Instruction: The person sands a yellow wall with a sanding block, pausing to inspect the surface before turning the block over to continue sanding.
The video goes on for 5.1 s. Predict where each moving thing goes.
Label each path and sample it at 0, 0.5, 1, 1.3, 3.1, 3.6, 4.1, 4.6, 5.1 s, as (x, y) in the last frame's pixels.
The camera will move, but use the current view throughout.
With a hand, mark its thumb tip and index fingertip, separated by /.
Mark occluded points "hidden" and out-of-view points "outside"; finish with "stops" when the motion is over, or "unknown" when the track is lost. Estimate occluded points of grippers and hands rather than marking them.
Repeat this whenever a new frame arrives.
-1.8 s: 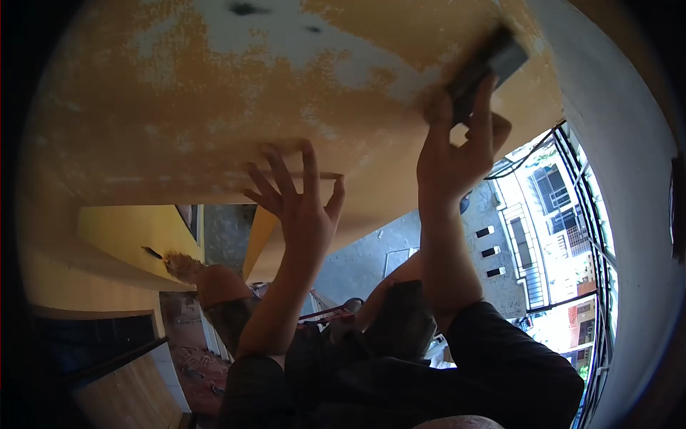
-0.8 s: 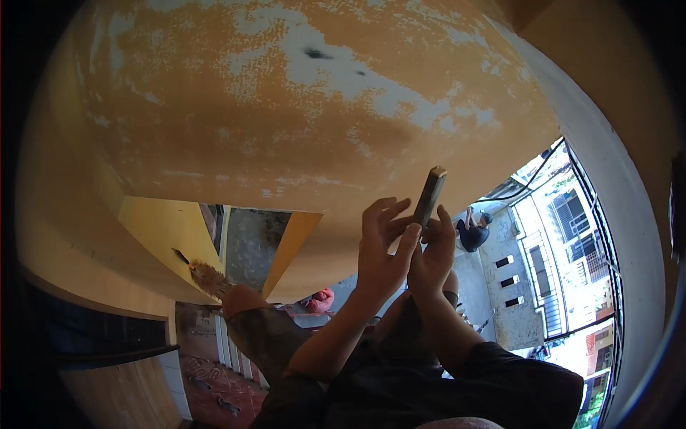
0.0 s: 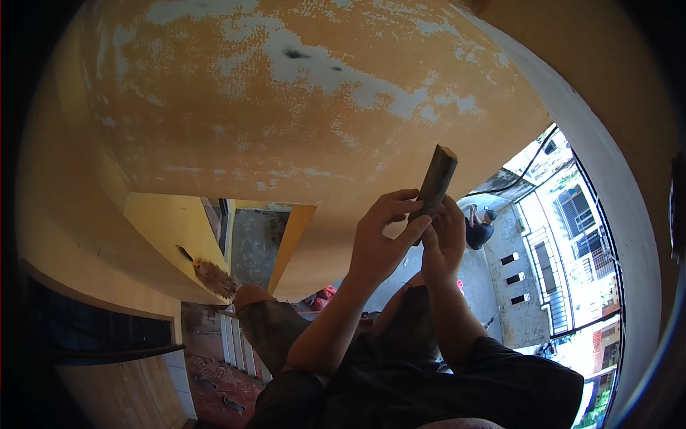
dark sanding block: (432, 191) (455, 179) (468, 127) (454, 117) hidden hidden hidden (471, 134) (484, 101)
left hand: (424, 220)/(419, 205) (426, 100)/(418, 82) (428, 36)/(442, 24) (431, 41)/(440, 15) unknown
right hand: (425, 225)/(441, 193) (442, 207)/(460, 181) (444, 146)/(480, 127) (427, 131)/(461, 109) unknown

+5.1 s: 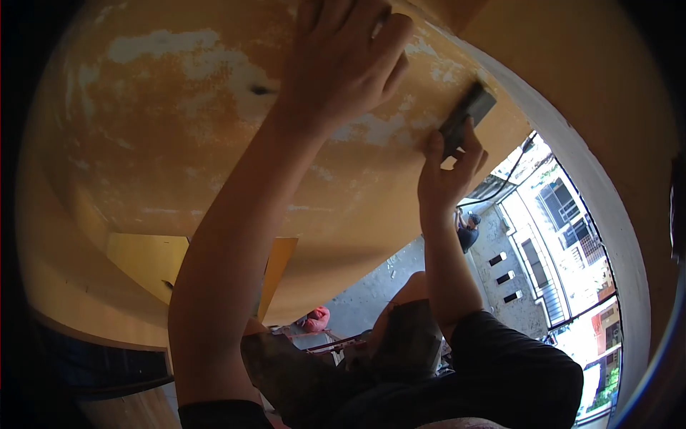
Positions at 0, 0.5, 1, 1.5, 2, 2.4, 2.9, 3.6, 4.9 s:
dark sanding block: (464, 121) (473, 123) (453, 137) (440, 133) (438, 114) (367, 170) (359, 278) (340, 275) (403, 179)
left hand: (391, 40)/(401, 30) (393, 51)/(402, 40) (393, 48)/(402, 37) (384, 44)/(382, 26) (383, 45)/(383, 28) (384, 55)/(384, 34) (320, 246)/(307, 235) (340, 276)/(332, 266) (298, 233)/(273, 207)
right hand: (429, 140)/(462, 125) (440, 147)/(468, 133) (430, 156)/(457, 136) (419, 140)/(450, 125) (408, 135)/(443, 115) (351, 200)/(380, 169) (355, 297)/(365, 271) (359, 294)/(357, 263) (370, 201)/(395, 187)

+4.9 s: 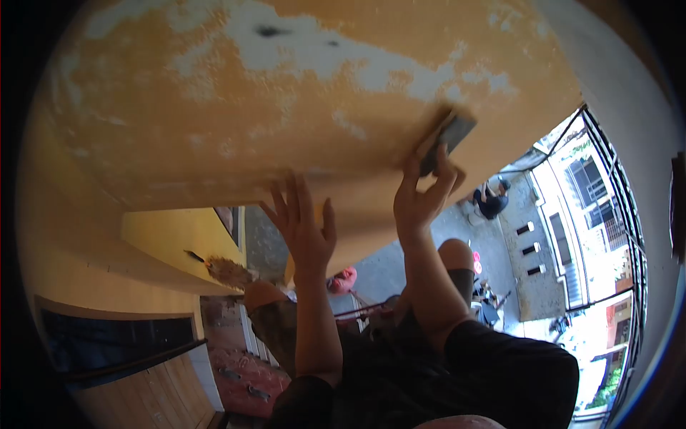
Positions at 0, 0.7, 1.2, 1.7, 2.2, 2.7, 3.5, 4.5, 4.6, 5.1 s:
dark sanding block: (445, 143) (457, 125) (428, 156) (446, 139) (461, 124) (430, 157) (464, 121) (463, 122) (436, 150) (435, 151)
left hand: (328, 199)/(299, 172) (330, 207)/(307, 177) (337, 208)/(318, 176) (359, 197)/(340, 158) (349, 205)/(335, 168) (345, 205)/(328, 168) (345, 205)/(325, 168) (353, 204)/(325, 168) (357, 202)/(331, 165) (355, 202)/(325, 166)
right hand: (407, 164)/(437, 151) (418, 150)/(448, 137) (405, 164)/(433, 150) (414, 157)/(442, 144) (427, 149)/(454, 133) (410, 161)/(435, 149) (431, 143)/(460, 131) (423, 145)/(452, 134) (411, 160)/(437, 149) (405, 165)/(433, 155)

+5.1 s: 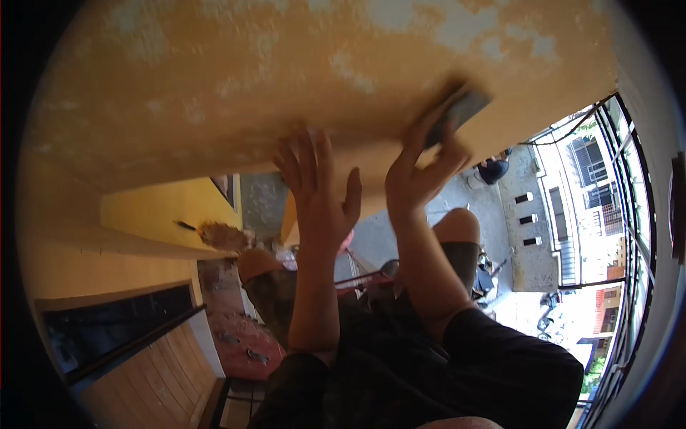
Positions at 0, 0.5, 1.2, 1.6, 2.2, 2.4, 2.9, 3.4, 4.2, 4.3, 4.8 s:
dark sanding block: (452, 116) (465, 103) (457, 112) (437, 130) (476, 94) (456, 113) (491, 87) (455, 116) (441, 129) (492, 85) (493, 83)
left hand: (354, 170)/(319, 128) (356, 170)/(318, 128) (353, 171)/(315, 129) (349, 172)/(322, 130) (337, 177)/(320, 139) (341, 169)/(325, 129) (343, 175)/(322, 135) (342, 175)/(315, 135) (339, 172)/(313, 134) (338, 175)/(312, 137) (361, 177)/(344, 140)
right hand: (416, 130)/(450, 120) (421, 123)/(454, 111) (421, 127)/(450, 117) (410, 137)/(437, 127) (436, 116)/(466, 107) (425, 121)/(455, 112) (433, 118)/(467, 108) (413, 134)/(442, 125) (422, 130)/(451, 119) (440, 116)/(474, 103) (444, 110)/(475, 102)

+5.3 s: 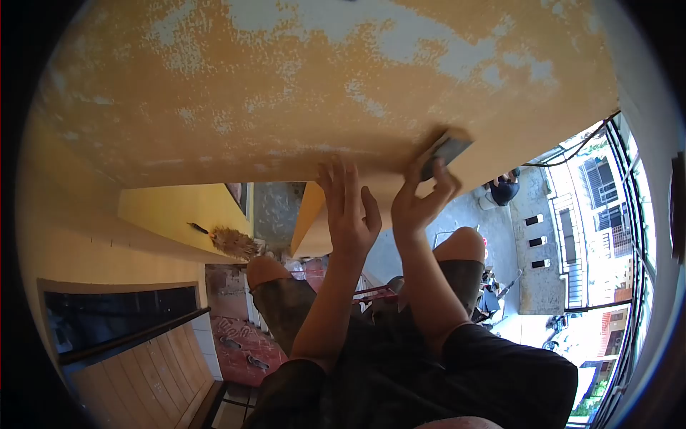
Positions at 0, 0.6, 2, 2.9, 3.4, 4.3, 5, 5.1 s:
dark sanding block: (441, 154) (467, 138) (477, 123) (488, 116) (427, 212) (375, 266) (382, 273) (381, 273)
left hand: (364, 189)/(348, 159) (359, 188)/(342, 159) (352, 195)/(346, 161) (354, 195)/(354, 161) (356, 195)/(354, 160) (577, 94)/(589, 41) (517, 145)/(527, 87) (510, 149)/(519, 93)
right hand: (423, 153)/(449, 146) (437, 148)/(465, 139) (445, 140)/(477, 132) (450, 131)/(479, 125) (416, 226)/(430, 215) (370, 268)/(374, 252) stops

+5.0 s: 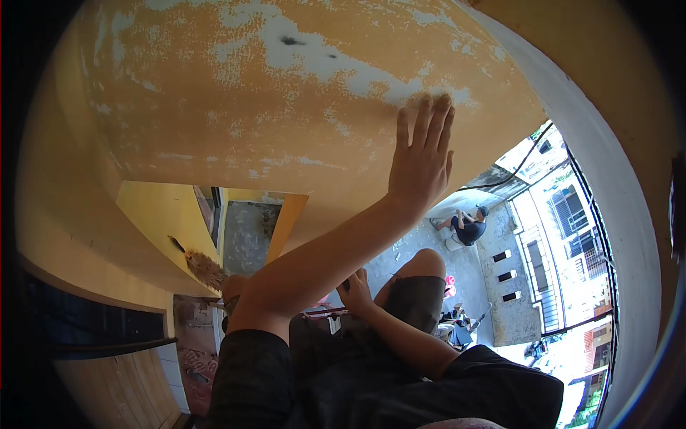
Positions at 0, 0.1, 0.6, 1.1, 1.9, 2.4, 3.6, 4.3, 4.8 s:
dark sanding block: (346, 284) (346, 285) (341, 284) (354, 275) (429, 162) (445, 112) (435, 123) (441, 111) (433, 119)
left hand: (449, 156)/(450, 110) (444, 160)/(444, 115) (427, 184)/(423, 141) (434, 158)/(436, 113) (354, 197)/(333, 170) (358, 202)/(336, 170) (353, 201)/(333, 168) (362, 176)/(341, 141) (348, 151)/(335, 109)
right hand: (334, 281)/(339, 267) (334, 281)/(339, 268) (333, 284)/(337, 267) (342, 270)/(348, 259) (410, 177)/(440, 162) (414, 130)/(441, 116) (414, 134)/(440, 122) (412, 129)/(439, 115) (415, 127)/(443, 114)

